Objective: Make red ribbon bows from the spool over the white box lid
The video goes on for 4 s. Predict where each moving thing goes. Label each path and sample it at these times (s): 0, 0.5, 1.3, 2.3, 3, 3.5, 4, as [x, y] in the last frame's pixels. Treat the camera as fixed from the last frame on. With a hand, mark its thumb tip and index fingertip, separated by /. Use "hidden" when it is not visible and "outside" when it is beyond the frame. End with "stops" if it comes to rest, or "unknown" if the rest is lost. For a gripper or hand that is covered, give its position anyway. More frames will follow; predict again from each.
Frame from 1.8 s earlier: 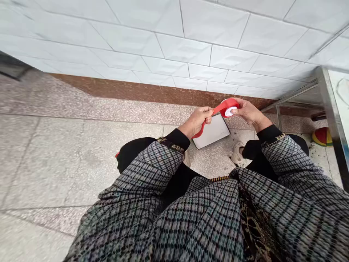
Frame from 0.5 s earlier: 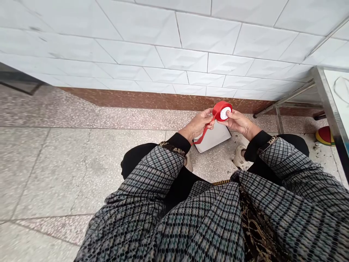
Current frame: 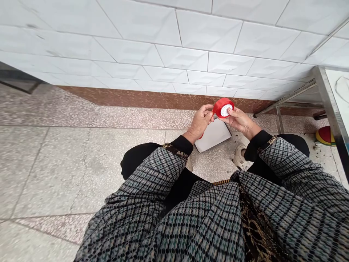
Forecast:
red ribbon spool: [224, 108] [222, 114] [230, 117] [227, 109] [225, 108] stops
left hand: [215, 112]/[215, 109] [219, 119]/[217, 116] [215, 122]/[214, 123] [215, 111]/[211, 116] [213, 113]/[209, 116] [218, 108]/[212, 112] [220, 116]/[219, 110]
right hand: [226, 110]/[225, 107] [224, 113]/[219, 111] [228, 121]/[226, 113] [228, 110]/[225, 107] [227, 110]/[223, 106] [228, 109]/[225, 105] [228, 112]/[222, 107]

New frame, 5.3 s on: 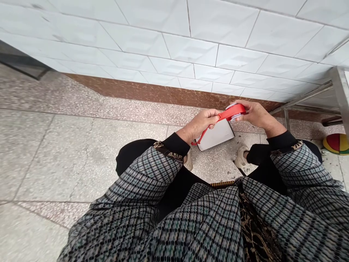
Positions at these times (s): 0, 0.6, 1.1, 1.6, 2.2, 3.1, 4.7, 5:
red ribbon spool: [235, 112] [234, 110] [229, 116] [231, 124] [232, 115] [226, 111] [216, 124] [230, 132]
left hand: [221, 119]/[220, 120] [220, 116]/[221, 113] [222, 122]/[222, 119] [221, 128]/[222, 124] [218, 123]/[219, 123] [218, 106]/[212, 112] [212, 107]/[209, 115] [223, 122]/[214, 126]
right hand: [233, 121]/[232, 105] [233, 118]/[227, 105] [231, 119]/[225, 114] [232, 131]/[226, 121] [232, 122]/[229, 109] [226, 117]/[223, 103] [225, 124]/[221, 125] [242, 136]/[235, 133]

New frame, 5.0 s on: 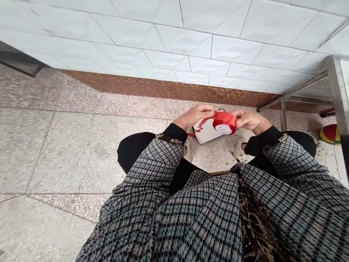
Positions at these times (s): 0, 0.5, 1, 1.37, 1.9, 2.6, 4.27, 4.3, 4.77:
red ribbon spool: [225, 123] [333, 69] [313, 80] [235, 120] [228, 126] [225, 132] [233, 104] [231, 106] [227, 110]
left hand: [218, 113]/[209, 117] [180, 94]/[177, 107] unknown
right hand: [236, 127]/[230, 124] [345, 67]/[336, 77] [323, 82]/[331, 82] [246, 124]/[243, 122] [235, 128]/[233, 126] [224, 138]/[225, 135] [229, 110]/[236, 113] [228, 110]/[235, 114] [223, 111]/[230, 119]

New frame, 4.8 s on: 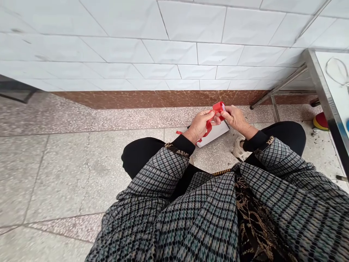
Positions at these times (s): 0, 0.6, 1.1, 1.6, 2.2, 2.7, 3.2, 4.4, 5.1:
red ribbon spool: [219, 109] [228, 118] [234, 126] [227, 123] [224, 123] [223, 105] [229, 99] [221, 119] [224, 123]
left hand: [217, 109]/[218, 117] [215, 129]/[219, 120] [185, 109]/[177, 115] [226, 129]/[229, 113] unknown
right hand: [215, 111]/[224, 118] [228, 125]/[230, 123] [241, 132]/[235, 130] [232, 125]/[227, 124] [228, 124]/[223, 123] [224, 103]/[219, 108] [222, 106]/[226, 104] [218, 128]/[224, 124] [221, 131]/[225, 126]

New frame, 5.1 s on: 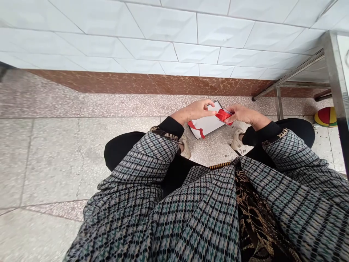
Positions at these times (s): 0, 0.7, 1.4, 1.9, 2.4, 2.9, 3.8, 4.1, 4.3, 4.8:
red ribbon spool: [224, 116] [227, 117] [224, 115] [227, 98] [221, 113] [219, 122] [217, 125] [211, 119] [204, 118] [202, 120]
left hand: [213, 115]/[213, 111] [172, 79]/[162, 81] [226, 118]/[227, 106] [226, 123]/[228, 128] [215, 101]/[213, 108] [213, 116]/[218, 108] [202, 119]/[201, 119] [204, 130]/[203, 130] [207, 137]/[205, 137] [216, 135]/[216, 134]
right hand: [221, 125]/[225, 120] [231, 120]/[225, 116] [227, 115]/[224, 113] [225, 99]/[228, 99] [217, 116]/[222, 115] [219, 124]/[220, 120] [218, 132]/[217, 129] [214, 122]/[212, 122] [207, 120]/[204, 122] [204, 120]/[203, 123]

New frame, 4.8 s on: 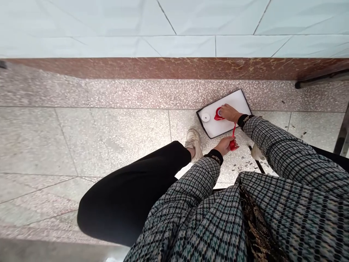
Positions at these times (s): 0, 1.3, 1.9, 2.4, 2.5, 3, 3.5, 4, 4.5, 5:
white ribbon roll: [206, 117] [204, 115] [207, 113] [233, 107] [246, 104] [280, 161] [337, 190] outside [294, 174] [278, 147]
left hand: [235, 137]/[235, 137] [205, 117]/[205, 111] [209, 117]/[205, 109] unknown

